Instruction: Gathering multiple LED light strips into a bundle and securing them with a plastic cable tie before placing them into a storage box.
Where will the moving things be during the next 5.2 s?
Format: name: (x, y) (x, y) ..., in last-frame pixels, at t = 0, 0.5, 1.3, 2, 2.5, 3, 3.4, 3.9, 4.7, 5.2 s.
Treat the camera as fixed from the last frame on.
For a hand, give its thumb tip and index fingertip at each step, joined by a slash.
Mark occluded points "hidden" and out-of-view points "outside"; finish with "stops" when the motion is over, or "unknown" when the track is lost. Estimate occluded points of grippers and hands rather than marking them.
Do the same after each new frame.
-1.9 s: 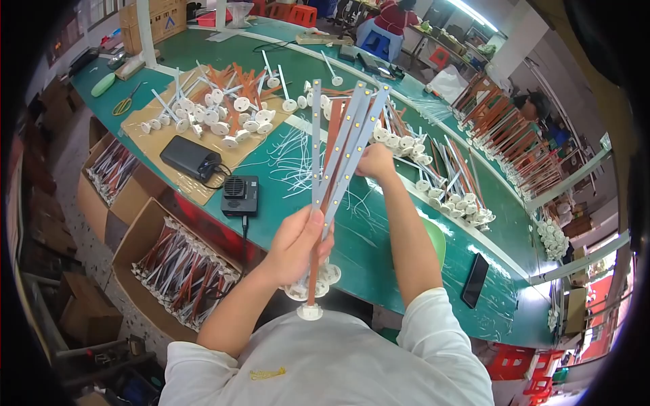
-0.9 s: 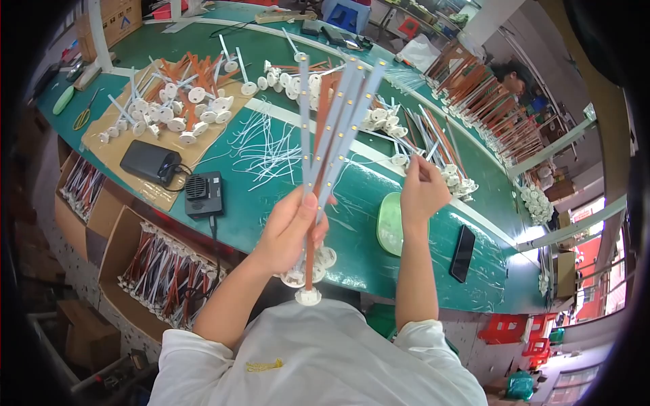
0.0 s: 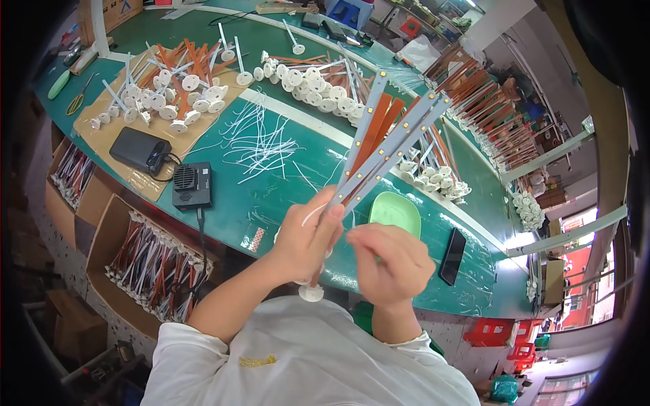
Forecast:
bundle of LED strips: (343, 198) (348, 212) (334, 197) (340, 201) (350, 209) (365, 217) (358, 213) (366, 219) (354, 204) (346, 198)
white cable tie: (323, 209) (332, 238) (349, 204) (336, 209) (343, 217) (362, 224) (364, 226) (369, 234) (353, 213) (342, 207)
left hand: (343, 205)/(348, 202) (351, 228)/(352, 212) (338, 206)/(346, 215) (337, 214)/(338, 221) (344, 235)/(345, 220) (343, 241)/(355, 215) (342, 232)/(349, 207) (345, 233)/(352, 209) (334, 222)/(340, 197) (328, 218)/(340, 194)
right hand: (360, 234)/(363, 232) (346, 236)/(350, 227) (372, 229)/(387, 217) (359, 226)/(357, 214) (362, 228)/(359, 222) (372, 225)/(366, 231) (385, 220)/(380, 211) (365, 233)/(357, 233) (348, 218)/(347, 210) (348, 223)/(352, 219)

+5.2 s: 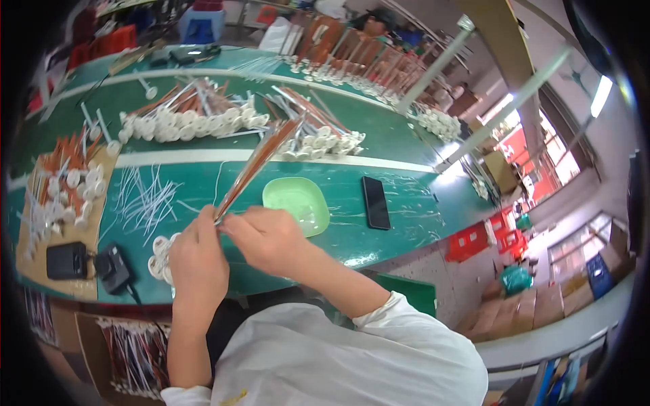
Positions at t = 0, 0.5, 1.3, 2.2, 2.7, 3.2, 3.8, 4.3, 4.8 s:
bundle of LED strips: (221, 211) (228, 213) (191, 256) (127, 378) (148, 357) (141, 355) hidden hidden hidden
white cable tie: (218, 222) (228, 226) (203, 259) hidden hidden hidden hidden hidden hidden
small black vented device: (113, 269) (113, 269) (113, 269) (130, 267) (150, 242) (136, 256) (130, 274) (113, 272) (113, 254)
left hand: (217, 238)/(214, 211) (222, 236)/(219, 211) (210, 274)/(198, 251) (121, 384)/(123, 378) (141, 354)/(144, 347) (131, 341)/(134, 350) (135, 323)/(130, 325) (89, 322)/(82, 326) (106, 246)/(96, 241)
right hand: (232, 234)/(232, 228) (247, 228)/(248, 214) (214, 275)/(216, 271) (132, 278)/(118, 230) (150, 275)/(144, 206) (131, 282)/(127, 218) (138, 298)/(122, 252) (124, 288)/(103, 253) (120, 267)/(107, 237)

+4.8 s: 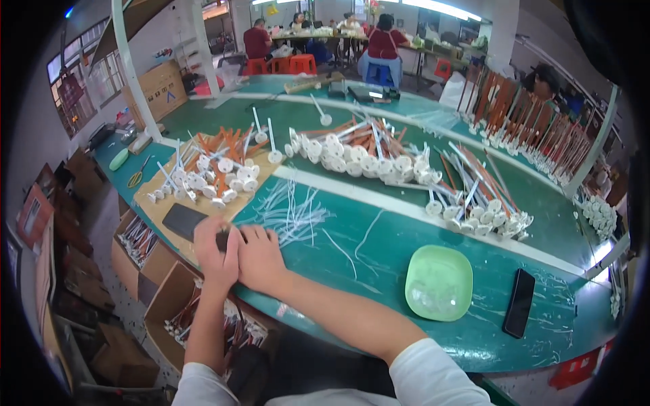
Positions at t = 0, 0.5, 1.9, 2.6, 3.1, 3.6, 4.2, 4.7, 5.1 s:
bundle of LED strips: (223, 165) (223, 165) (221, 142) (202, 117) (368, 151) (391, 171) (370, 176) (366, 180) (364, 182)
left hand: (230, 232)/(222, 223) (223, 222)/(217, 218) (230, 140)/(220, 140) (216, 99)/(213, 114) (387, 132)/(377, 155) (423, 171)/(411, 166) (399, 181)/(396, 176) (385, 177)/(388, 178) (390, 184)/(395, 174)
right hand: (237, 255)/(237, 226) (236, 258)/(237, 223) (231, 263)/(229, 228) (230, 263)/(231, 225) (390, 239)/(400, 206) (405, 209)/(413, 190) (397, 226)/(395, 199) (390, 214)/(387, 192) (394, 214)/(390, 191)

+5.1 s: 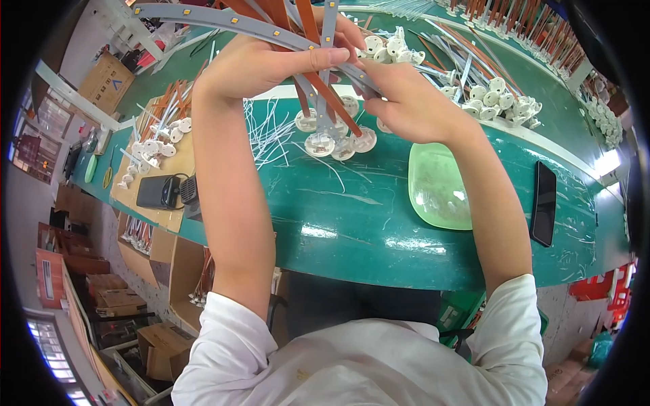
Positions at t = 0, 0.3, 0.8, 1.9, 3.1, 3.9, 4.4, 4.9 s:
bundle of LED strips: (317, 69) (322, 69) (334, 62) (377, 64) (322, 37) (343, 37) (292, 83) (311, 73)
left hand: (348, 59)/(355, 47) (361, 60)/(373, 53) (367, 75)/(384, 65) (411, 60)/(393, 47) (234, 90)/(233, 83) (328, 191)/(320, 170) (342, 125)/(317, 88) (350, 118)/(328, 95)
right hand: (373, 103)/(361, 77) (368, 121)/(368, 91) (358, 118)/(369, 102) (340, 90)/(344, 60) (283, 37)/(308, 42) (299, 22)/(312, 31) (238, 74)/(258, 48) (238, 4)/(267, 10)

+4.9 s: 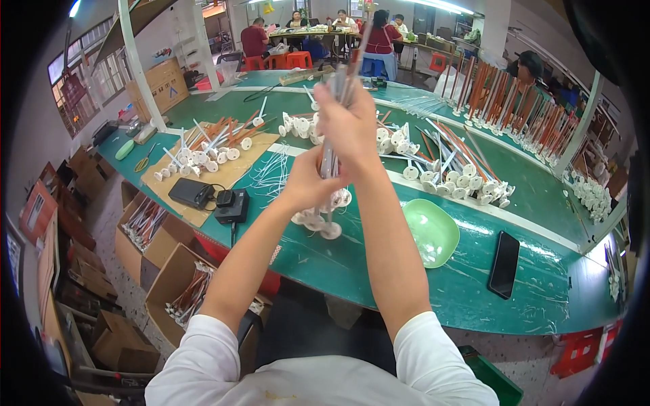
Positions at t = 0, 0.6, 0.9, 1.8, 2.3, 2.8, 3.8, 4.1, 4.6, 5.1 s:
bundle of LED strips: (333, 142) (337, 151) (339, 160) (365, 159) (352, 182) (257, 217) (330, 233) (330, 226) (342, 248) (327, 305)
white cable tie: hidden hidden hidden hidden (318, 190) (318, 190) (309, 232) (304, 235) (332, 268) (321, 319)
left hand: (350, 177)/(341, 160) (363, 177)/(356, 185) (373, 181)/(362, 164) (373, 169)/(378, 174) (374, 192)/(366, 189) (257, 218)/(283, 231) (323, 245)/(354, 225) (332, 241)/(360, 228) (356, 272)/(353, 250) (320, 322)/(344, 314)
right hand: (309, 94)/(321, 102) (312, 112)/(320, 112) (314, 155)/(304, 125) (382, 65)/(372, 85) (357, 60)/(353, 95) (331, 134)/(336, 142) (364, 235)/(350, 229) (379, 248)/(369, 236) (353, 295)/(319, 274) (350, 324)/(339, 320)

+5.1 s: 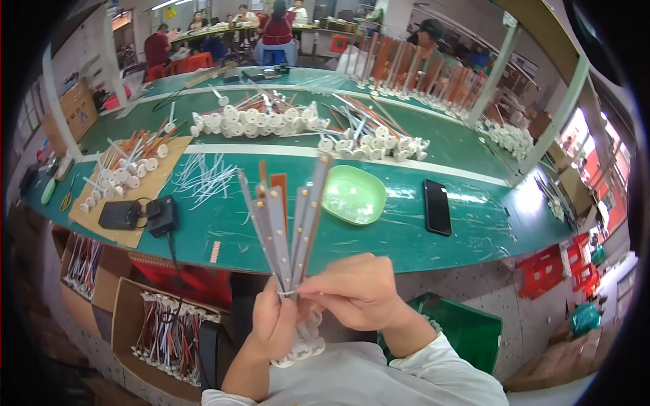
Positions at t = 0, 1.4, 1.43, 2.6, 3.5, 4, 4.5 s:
bundle of LED strips: (289, 279) (268, 303) (270, 307) (302, 310) (293, 307) (291, 307) (290, 299)
white cable tie: (288, 294) (280, 317) (278, 325) (314, 334) (310, 321) (304, 318) (303, 310)
left hand: (290, 296)/(307, 284) (263, 307)/(272, 310) (267, 306)/(277, 314) (300, 311)/(313, 307) (289, 304)/(306, 304) (291, 308)/(294, 307) (288, 300)/(299, 301)
right hand: (319, 287)/(309, 284) (301, 324)/(316, 314) (300, 323)/(316, 316) (311, 319)/(313, 323) (303, 316)/(304, 308) (306, 304)/(301, 313) (301, 311)/(301, 306)

